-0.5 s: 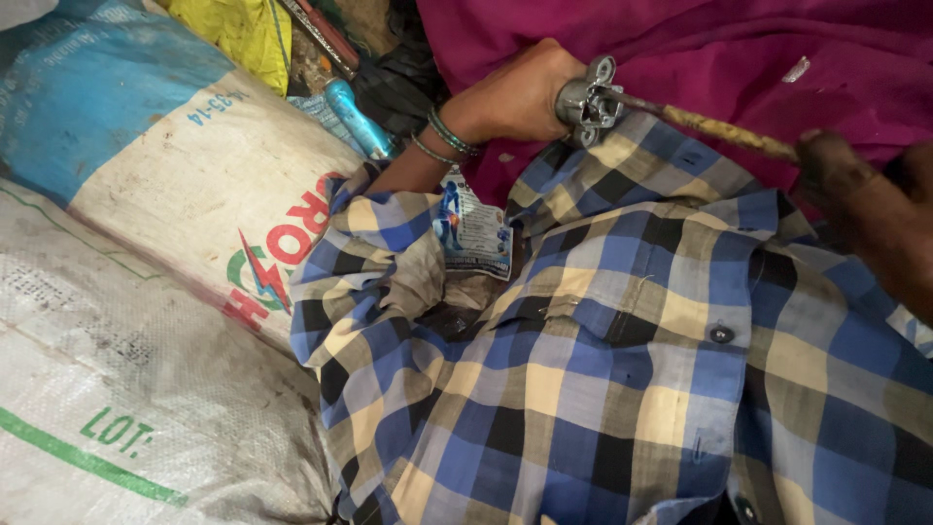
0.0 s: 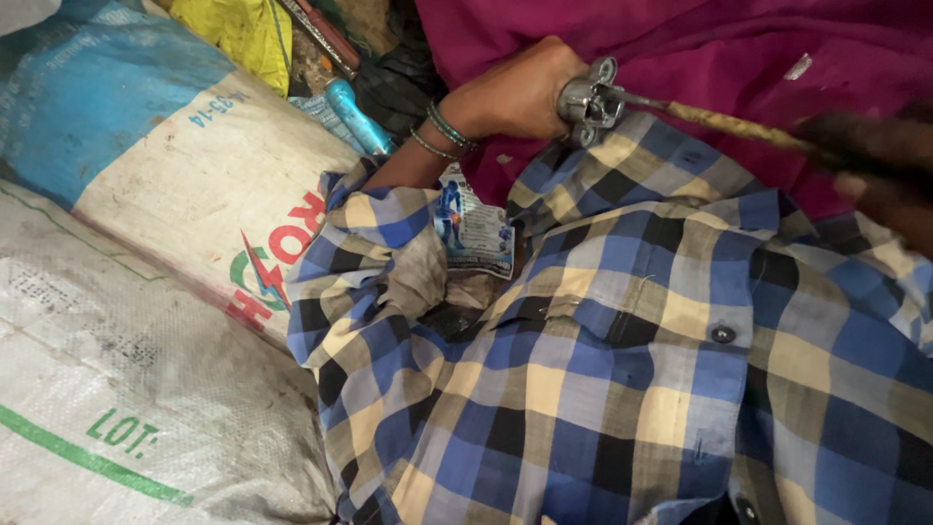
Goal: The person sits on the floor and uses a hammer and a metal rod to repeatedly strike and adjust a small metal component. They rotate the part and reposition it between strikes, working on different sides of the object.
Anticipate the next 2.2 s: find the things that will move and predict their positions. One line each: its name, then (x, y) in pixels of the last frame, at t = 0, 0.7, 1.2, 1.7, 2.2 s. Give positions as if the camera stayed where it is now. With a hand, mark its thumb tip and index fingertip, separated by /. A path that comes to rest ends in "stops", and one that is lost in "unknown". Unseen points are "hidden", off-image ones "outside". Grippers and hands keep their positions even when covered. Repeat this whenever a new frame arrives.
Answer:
screwdriver-like metal rod with yellow sleeve: (736, 125) (716, 134) (724, 123) (718, 126) (734, 116)
right hand: (826, 179)/(804, 145) (773, 151)/(784, 151) (789, 156)/(794, 126) (813, 141)/(811, 151) (841, 157)/(872, 122)

